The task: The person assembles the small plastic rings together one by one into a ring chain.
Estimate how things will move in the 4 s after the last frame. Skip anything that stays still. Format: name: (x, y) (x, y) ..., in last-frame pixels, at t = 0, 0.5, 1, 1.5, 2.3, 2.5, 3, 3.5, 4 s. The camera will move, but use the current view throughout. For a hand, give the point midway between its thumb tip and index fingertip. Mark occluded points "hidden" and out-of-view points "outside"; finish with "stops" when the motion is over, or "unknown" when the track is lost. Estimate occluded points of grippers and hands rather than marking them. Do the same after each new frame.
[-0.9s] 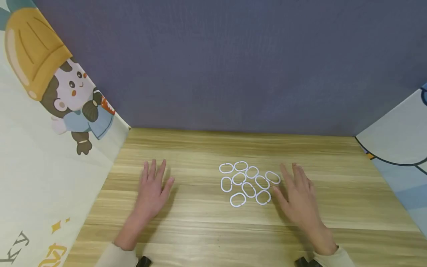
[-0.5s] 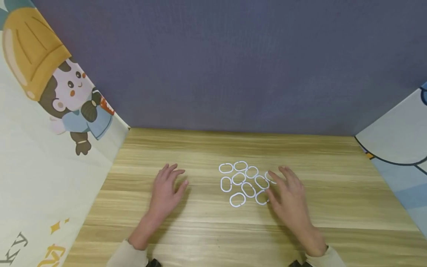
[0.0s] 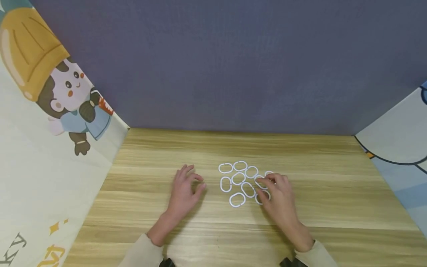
left hand: (204, 186) (215, 188) (222, 190) (222, 189) (220, 187) (220, 188) (218, 189) (218, 181) (217, 176)
right hand: (259, 187) (246, 194) (235, 197) (235, 199) (238, 199) (239, 199) (239, 199) (240, 196) (241, 191)

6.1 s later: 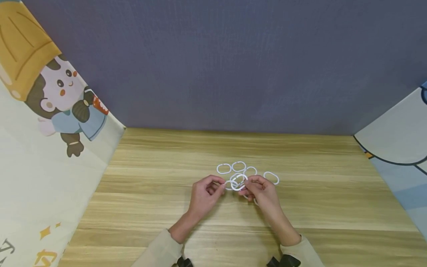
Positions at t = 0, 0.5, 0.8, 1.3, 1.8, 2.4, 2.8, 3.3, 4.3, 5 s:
white plastic ring: (230, 185) (231, 184) (230, 186) (229, 189) (227, 189) (224, 188) (221, 189) (214, 190) (210, 190) (210, 190)
white plastic ring: (239, 182) (241, 179) (239, 179) (236, 180) (231, 183) (229, 180) (226, 181) (218, 182) (214, 183) (214, 183)
left hand: (227, 186) (227, 187) (228, 187) (229, 186) (228, 186) (226, 184) (223, 184) (215, 186) (210, 187) (211, 187)
right hand: (247, 184) (249, 184) (247, 186) (243, 187) (239, 189) (241, 188) (245, 187) (251, 185) (255, 187) (249, 196)

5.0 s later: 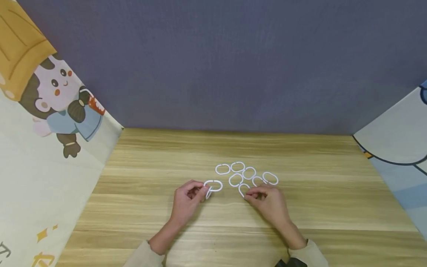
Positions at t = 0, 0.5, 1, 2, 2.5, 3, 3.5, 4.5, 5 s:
white plastic ring: (245, 191) (247, 188) (245, 190) (250, 183) (246, 181) (244, 180) (242, 175) (227, 181) (221, 189)
right hand: (249, 199) (249, 198) (250, 198) (261, 186) (254, 182) (252, 183) (249, 183) (233, 189) (226, 198)

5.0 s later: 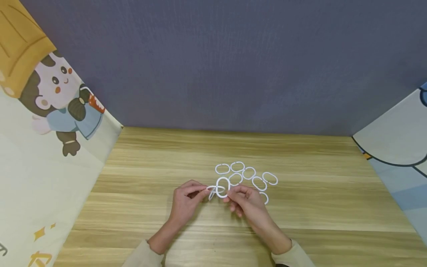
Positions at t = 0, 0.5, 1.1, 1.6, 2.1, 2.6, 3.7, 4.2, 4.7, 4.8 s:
white plastic ring: (212, 194) (213, 194) (210, 192) (210, 194) (215, 198) (223, 199) stops
white plastic ring: (216, 188) (216, 189) (214, 188) (212, 189) (221, 193) (226, 195) (221, 199) stops
white plastic ring: (223, 187) (225, 187) (226, 191) (227, 194) (227, 195) (224, 197) (220, 194) stops
right hand: (228, 196) (230, 197) (233, 193) (232, 192) (232, 194) (230, 196) (232, 194) (238, 194) (249, 192) (251, 193)

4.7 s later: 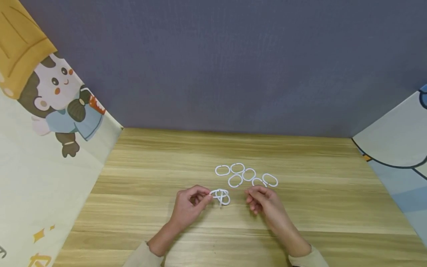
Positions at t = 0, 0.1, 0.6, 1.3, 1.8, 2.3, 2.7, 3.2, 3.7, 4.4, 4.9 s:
white plastic ring: (261, 201) (261, 201) (261, 201) (261, 198) (261, 201) (259, 202) (259, 199) (257, 193) (255, 190) (254, 186) (248, 186)
right hand: (249, 194) (251, 194) (261, 193) (265, 193) (266, 196) (264, 197) (265, 196) (264, 191) (264, 192) (261, 195) (255, 195)

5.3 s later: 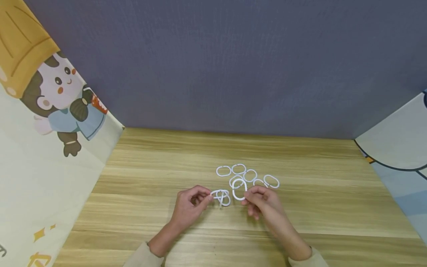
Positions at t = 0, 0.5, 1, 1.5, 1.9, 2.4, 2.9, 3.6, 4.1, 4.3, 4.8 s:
white plastic ring: (220, 194) (219, 194) (220, 194) (220, 194) (220, 194) (220, 194) (219, 193) (221, 197) (224, 203) (230, 206) (232, 207)
white plastic ring: (240, 189) (230, 191) (227, 191) (228, 192) (228, 192) (227, 195) (230, 201) (231, 206) (230, 207) stops
left hand: (213, 198) (213, 198) (213, 199) (214, 199) (214, 199) (213, 198) (213, 197) (215, 197) (216, 197) (216, 198) (221, 208)
right hand: (246, 198) (237, 200) (233, 199) (233, 200) (232, 201) (233, 204) (235, 206) stops

